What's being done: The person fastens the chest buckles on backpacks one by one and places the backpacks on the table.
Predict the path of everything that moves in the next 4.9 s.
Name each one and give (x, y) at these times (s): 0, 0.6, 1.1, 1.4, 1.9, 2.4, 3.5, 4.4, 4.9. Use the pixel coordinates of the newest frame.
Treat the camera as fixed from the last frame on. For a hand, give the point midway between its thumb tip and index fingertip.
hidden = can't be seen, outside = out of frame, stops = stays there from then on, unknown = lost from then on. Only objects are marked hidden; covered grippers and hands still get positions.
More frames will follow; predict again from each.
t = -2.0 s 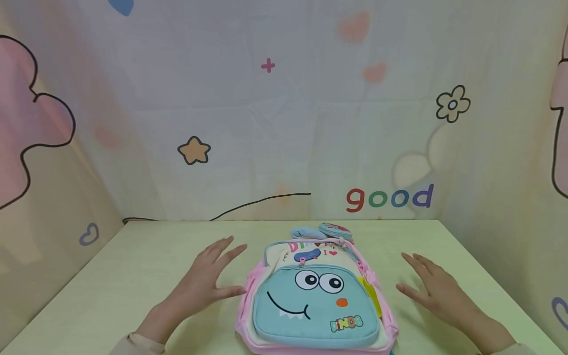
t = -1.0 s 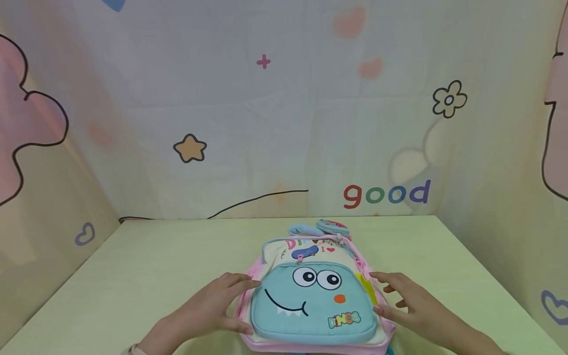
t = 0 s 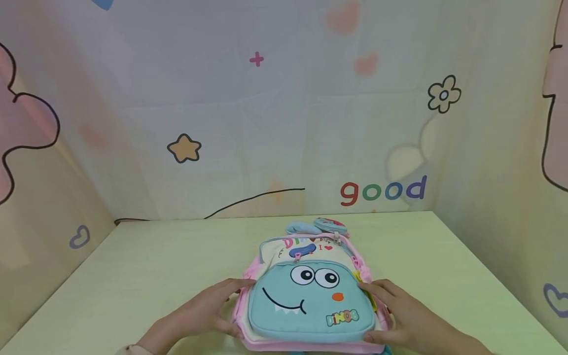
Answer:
pink and teal dinosaur backpack: (311, 290) (310, 286) (309, 281) (310, 277) (298, 274) (292, 272) (294, 273) (297, 278) (301, 278)
left hand: (256, 299) (259, 284) (265, 255) (274, 238) (277, 225) (285, 218) (302, 227) (309, 231) (313, 232)
right hand: (356, 300) (356, 299) (358, 295) (357, 294) (341, 296) (325, 298) (319, 312) (340, 236) (319, 220)

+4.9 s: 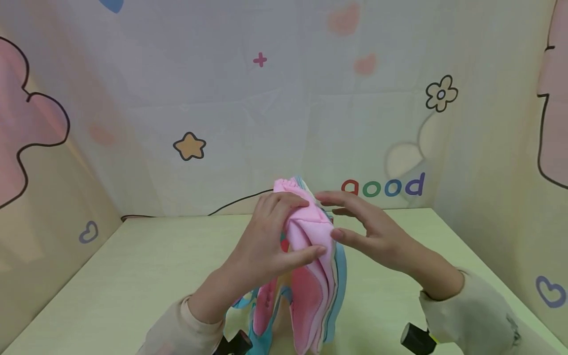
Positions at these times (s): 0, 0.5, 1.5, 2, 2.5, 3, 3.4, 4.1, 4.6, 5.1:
pink and teal dinosaur backpack: (305, 267) (307, 266) (311, 265) (311, 266) (316, 265) (323, 265) (331, 266) (339, 269) (340, 270) (339, 275)
left hand: (317, 224) (316, 220) (273, 244) (268, 257) (285, 266) (302, 277) (317, 287) (323, 295) (323, 300) (324, 306)
right hand: (322, 214) (319, 215) (329, 216) (329, 214) (331, 212) (338, 212) (348, 213) (370, 226) (380, 237) (389, 252)

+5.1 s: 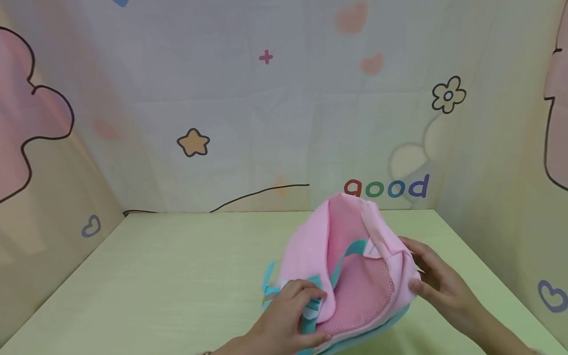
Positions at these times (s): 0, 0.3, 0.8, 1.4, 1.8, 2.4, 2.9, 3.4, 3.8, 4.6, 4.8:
pink and teal dinosaur backpack: (344, 276) (334, 279) (328, 287) (323, 291) stops
left hand: (328, 306) (325, 311) (322, 321) (321, 326) (321, 326) (326, 327) (325, 319) (309, 294) (297, 285) (289, 288) (289, 290)
right hand: (394, 254) (392, 265) (390, 282) (389, 295) (389, 298) (388, 292) (387, 278) (377, 267) (362, 263) (312, 275) (303, 281)

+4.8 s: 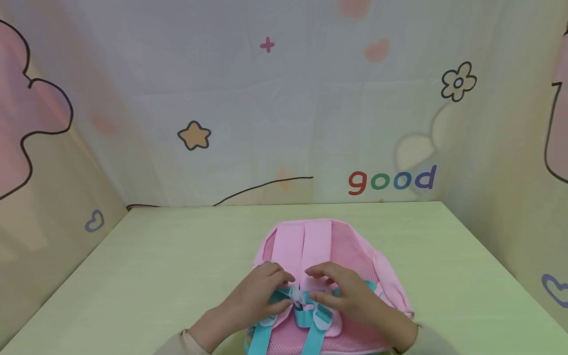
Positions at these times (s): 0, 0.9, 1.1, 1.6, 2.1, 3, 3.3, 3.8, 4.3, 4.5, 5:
right hand: (309, 276) (300, 289) (302, 288) stops

